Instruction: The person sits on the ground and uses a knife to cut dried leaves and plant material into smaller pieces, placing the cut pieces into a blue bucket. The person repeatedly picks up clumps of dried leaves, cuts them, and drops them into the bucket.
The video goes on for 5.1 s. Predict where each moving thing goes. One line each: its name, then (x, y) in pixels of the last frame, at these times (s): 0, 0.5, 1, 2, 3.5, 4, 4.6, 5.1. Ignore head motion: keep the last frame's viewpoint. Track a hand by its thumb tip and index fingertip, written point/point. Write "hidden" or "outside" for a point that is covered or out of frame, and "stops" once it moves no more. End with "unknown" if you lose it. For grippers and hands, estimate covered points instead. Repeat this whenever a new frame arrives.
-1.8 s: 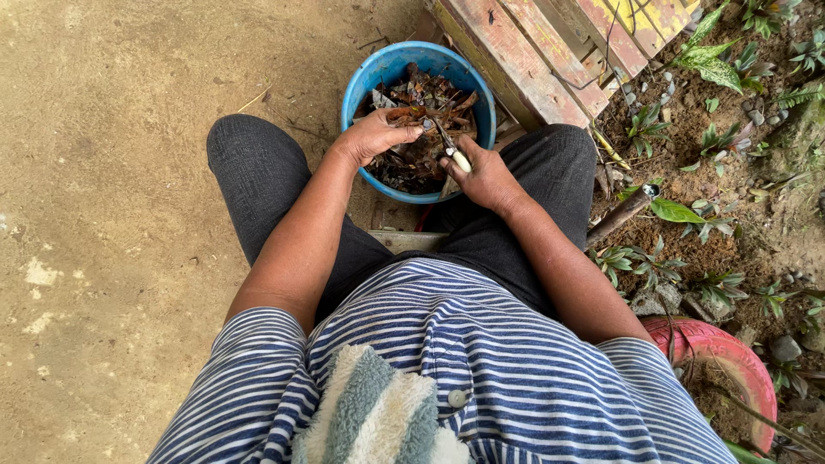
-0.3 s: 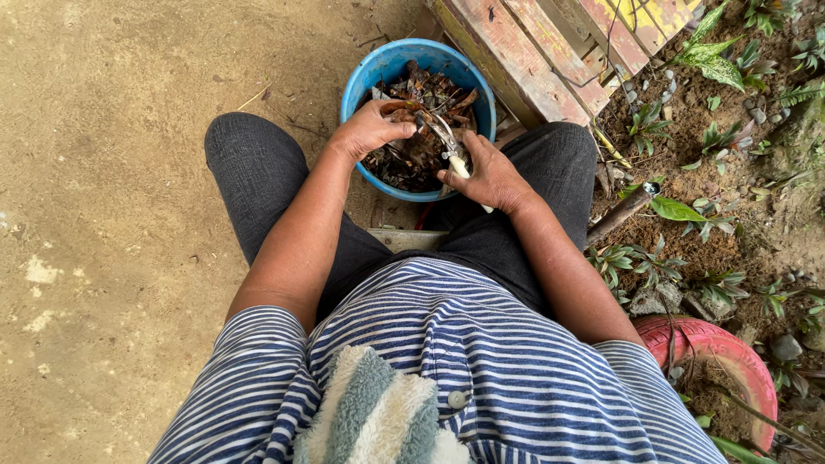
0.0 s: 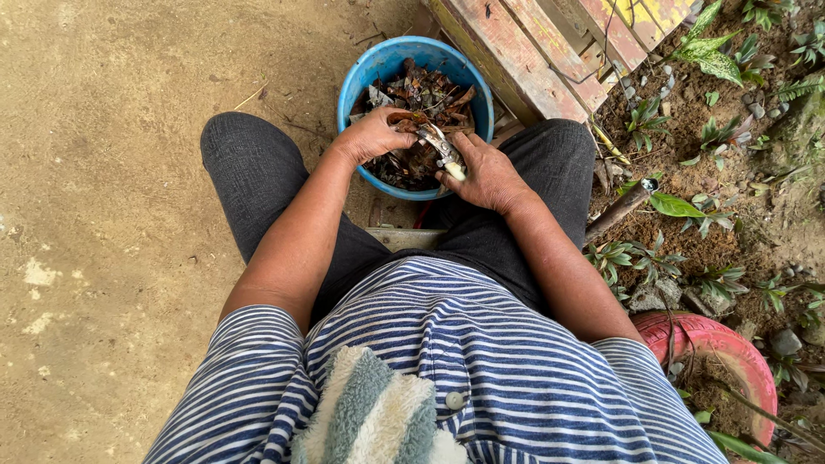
white-handled cutting tool: (446, 155) (448, 155) (442, 159) (453, 153) (448, 155) (463, 146) (452, 154) (449, 149)
clump of dried brown leaves: (407, 121) (408, 123) (413, 133) (401, 101) (408, 117) (397, 97) (401, 107) (401, 109)
left hand: (418, 142)/(419, 120) (424, 145)/(426, 127) (425, 162)/(431, 144) (417, 115)/(405, 92) (424, 133)/(423, 120) (406, 106)/(402, 87) (417, 119)/(418, 104) (413, 119)/(414, 103)
right hand: (441, 177)/(451, 141) (444, 177)/(453, 143) (445, 181)/(448, 141) (439, 171)/(453, 131) (438, 171)/(448, 151) (442, 157)/(472, 120) (436, 169)/(443, 136) (438, 161)/(439, 158)

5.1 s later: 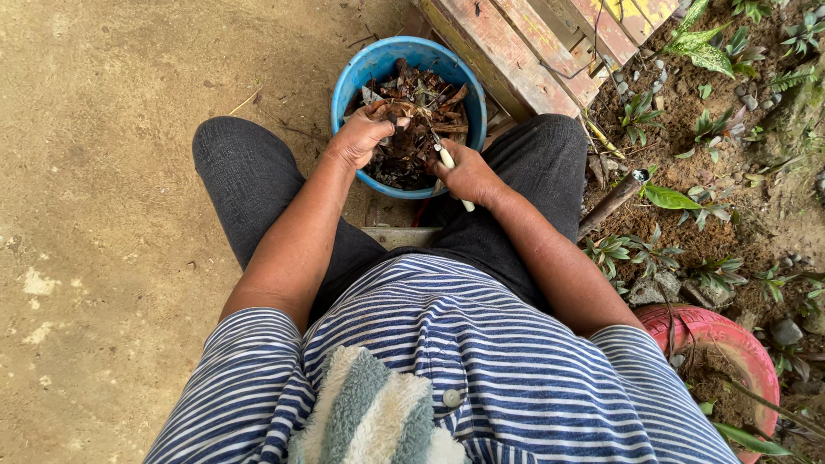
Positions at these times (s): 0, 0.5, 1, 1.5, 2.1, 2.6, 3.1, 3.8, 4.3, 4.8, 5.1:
clump of dried brown leaves: (393, 113) (393, 120) (378, 100) (394, 113) (387, 108) (388, 106) (382, 89) (403, 104) (409, 113) (410, 117) (389, 97)
left hand: (405, 123)/(406, 108) (406, 134)/(410, 118) (384, 98)/(377, 85) (405, 113)/(405, 103) (395, 108)/(395, 95) (394, 110)/(398, 97) (395, 101)/(386, 78) (413, 117)/(407, 91) (425, 125)/(419, 105) (423, 131)/(415, 110) (395, 110)/(388, 86)
right hand: (432, 164)/(433, 161) (427, 171)/(429, 156) (421, 172)/(447, 140) (412, 151)/(439, 134) (408, 161)/(424, 132) (413, 151)/(419, 142) (425, 167)/(446, 144) (425, 156)/(436, 147) (422, 162)/(443, 138) (435, 158)/(443, 142) (434, 144)/(438, 141)

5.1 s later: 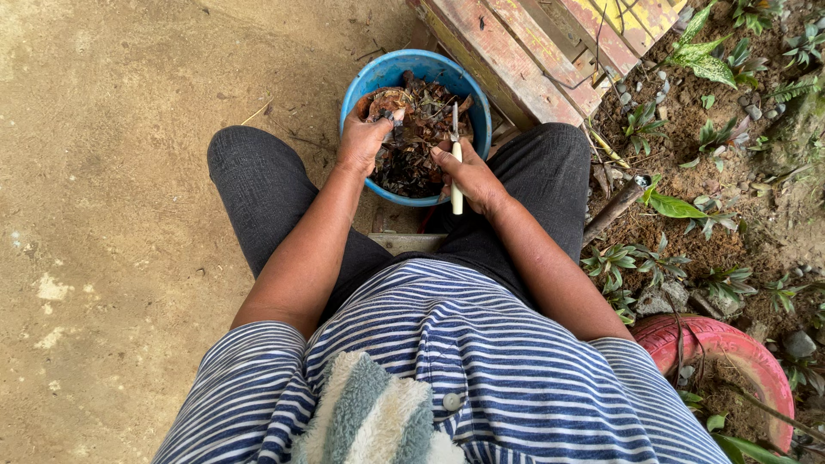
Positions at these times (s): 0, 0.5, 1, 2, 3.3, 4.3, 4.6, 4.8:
white-handled cutting tool: (456, 151) (463, 133) (441, 130) (424, 165) (438, 162) stops
clump of dried brown leaves: (389, 104) (432, 133) (417, 137) (395, 142) (398, 154) stops
left hand: (395, 118)/(388, 95) (395, 115)/(432, 119) (423, 137)/(427, 119) (406, 147)/(395, 136) (401, 143)/(415, 139) (397, 138)/(409, 129) stops
right hand: (433, 150)/(438, 146) (441, 138)/(445, 110) (433, 146)/(439, 112) (414, 174)/(427, 159) (426, 176)/(429, 172) (420, 177)/(424, 158) (421, 176)/(420, 161) (422, 175)/(428, 170)

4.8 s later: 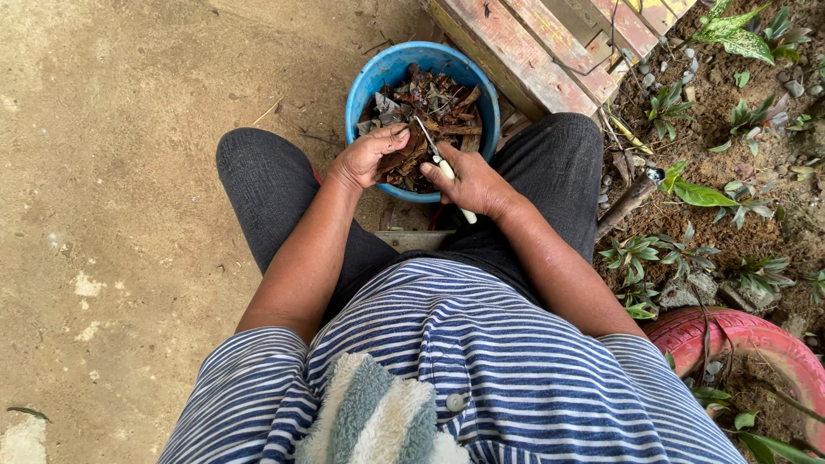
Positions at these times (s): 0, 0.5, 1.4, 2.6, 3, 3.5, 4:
clump of dried brown leaves: (400, 148) (397, 131) (412, 141) (420, 137) stops
left hand: (404, 134)/(416, 128) (391, 113)/(407, 103) (412, 127)/(423, 117) (425, 128)/(426, 117) (427, 124)/(427, 121) (430, 129)/(423, 125) (432, 134)/(427, 129)
right hand: (426, 172)/(433, 167) (427, 169)/(438, 141) (428, 170)/(433, 142) (433, 168)/(454, 130) (440, 161)/(454, 150) (425, 165)/(447, 148) (432, 165)/(452, 150)

